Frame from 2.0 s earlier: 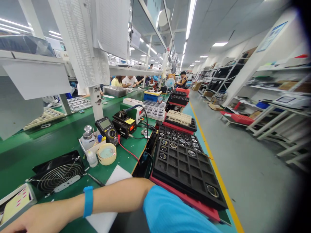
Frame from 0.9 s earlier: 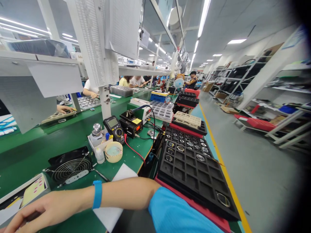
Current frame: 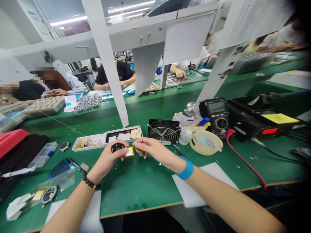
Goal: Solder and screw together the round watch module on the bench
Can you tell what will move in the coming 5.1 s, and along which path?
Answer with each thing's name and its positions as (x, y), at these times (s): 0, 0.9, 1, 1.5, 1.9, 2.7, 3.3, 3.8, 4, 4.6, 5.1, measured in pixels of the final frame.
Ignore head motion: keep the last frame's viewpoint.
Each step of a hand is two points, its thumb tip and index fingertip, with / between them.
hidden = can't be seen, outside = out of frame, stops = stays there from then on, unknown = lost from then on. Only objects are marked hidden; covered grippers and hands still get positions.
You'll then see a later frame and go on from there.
round black watch case: (117, 148) (118, 148) (118, 149) (119, 149) (119, 150) (115, 146) (120, 151) (126, 158) stops
small circuit board with yellow battery: (134, 151) (132, 147) (133, 148) (133, 149) (131, 152) (130, 162) (130, 170) stops
left hand: (130, 149)/(128, 147) (130, 146)/(129, 145) (131, 147)/(129, 146) (131, 148)/(131, 146) (131, 147)/(132, 147) (115, 132)/(124, 138) (119, 134)/(131, 141) (128, 141)/(139, 148) (126, 141)/(139, 149) (124, 138)/(137, 150) (124, 138)/(137, 150)
right hand: (133, 145)/(132, 148) (133, 149)/(135, 145) (133, 149)/(135, 144) (133, 147)/(136, 146) (131, 148)/(134, 148) (132, 162)/(132, 159) (133, 154)/(132, 153) (132, 154)/(134, 156) stops

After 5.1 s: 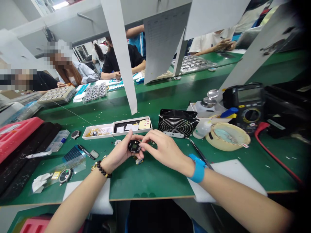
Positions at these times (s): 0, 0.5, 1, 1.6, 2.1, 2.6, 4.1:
round black watch case: (135, 147) (135, 147) (136, 148) (139, 149) (139, 146) (139, 148) (142, 143)
left hand: (133, 128)/(147, 141) (135, 129)/(147, 142) (137, 131)/(147, 142) (142, 136)/(146, 140) (150, 156)/(147, 140) (150, 156)/(149, 137) (149, 152)/(146, 139)
right hand: (142, 144)/(146, 146) (142, 144)/(145, 146) (143, 143)/(146, 145) (144, 141)/(144, 143) (144, 141)/(144, 143) (145, 142)/(146, 144) (145, 137)/(147, 141)

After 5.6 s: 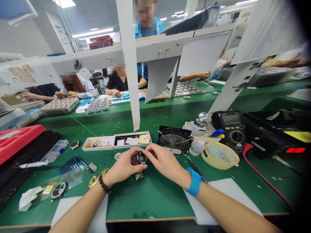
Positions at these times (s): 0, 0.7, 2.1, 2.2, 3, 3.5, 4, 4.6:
left hand: (147, 168)/(146, 154) (146, 167)/(144, 152) (144, 163)/(142, 149) (144, 163)/(143, 149) (143, 167)/(144, 153) (142, 167)/(144, 152) (145, 172)/(147, 155) (146, 171)/(147, 153)
right hand: (145, 152)/(147, 156) (145, 153)/(148, 156) (143, 159)/(141, 160) (143, 160)/(141, 160) (144, 162)/(142, 163) (145, 162)/(141, 163) (146, 165)/(144, 168) (146, 165)/(144, 165)

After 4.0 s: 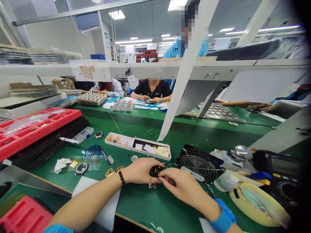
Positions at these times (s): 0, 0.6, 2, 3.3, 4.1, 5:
round black watch case: (156, 172) (156, 170) (155, 171) (156, 167) (157, 161) (158, 170)
left hand: (160, 184)/(165, 168) (161, 184)/(165, 166) (159, 183)/(165, 169) (157, 173)/(165, 163) (160, 169)/(162, 155) (164, 182)/(166, 165)
right hand: (162, 178)/(159, 180) (163, 178)/(160, 177) (162, 177)/(159, 180) (163, 175)/(159, 173) (168, 172)/(165, 170) (167, 170)/(161, 170)

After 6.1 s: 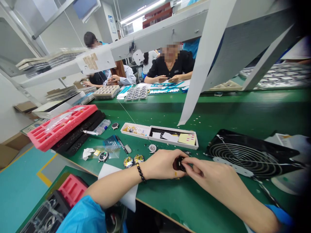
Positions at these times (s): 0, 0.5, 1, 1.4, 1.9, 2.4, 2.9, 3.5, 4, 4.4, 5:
round black watch case: (179, 164) (179, 162) (183, 164) (197, 205) (195, 204) (194, 202) (194, 202) (197, 204) stops
black tweezers: (267, 194) (267, 194) (267, 194) (283, 206) (301, 221) outside outside outside outside stops
left hand: (184, 175)/(189, 160) (189, 175)/(189, 157) (188, 176)/(191, 159) (203, 225)/(216, 208) (196, 224)/(210, 202) (196, 219)/(208, 199) (196, 218)/(208, 202) (199, 218)/(209, 204) (200, 218)/(209, 204) (199, 217)/(209, 205) (200, 220)/(208, 205)
right hand: (191, 164)/(187, 165) (190, 161)/(186, 164) (192, 161)/(188, 163) (255, 188)/(248, 188) (291, 221)/(295, 224) unknown

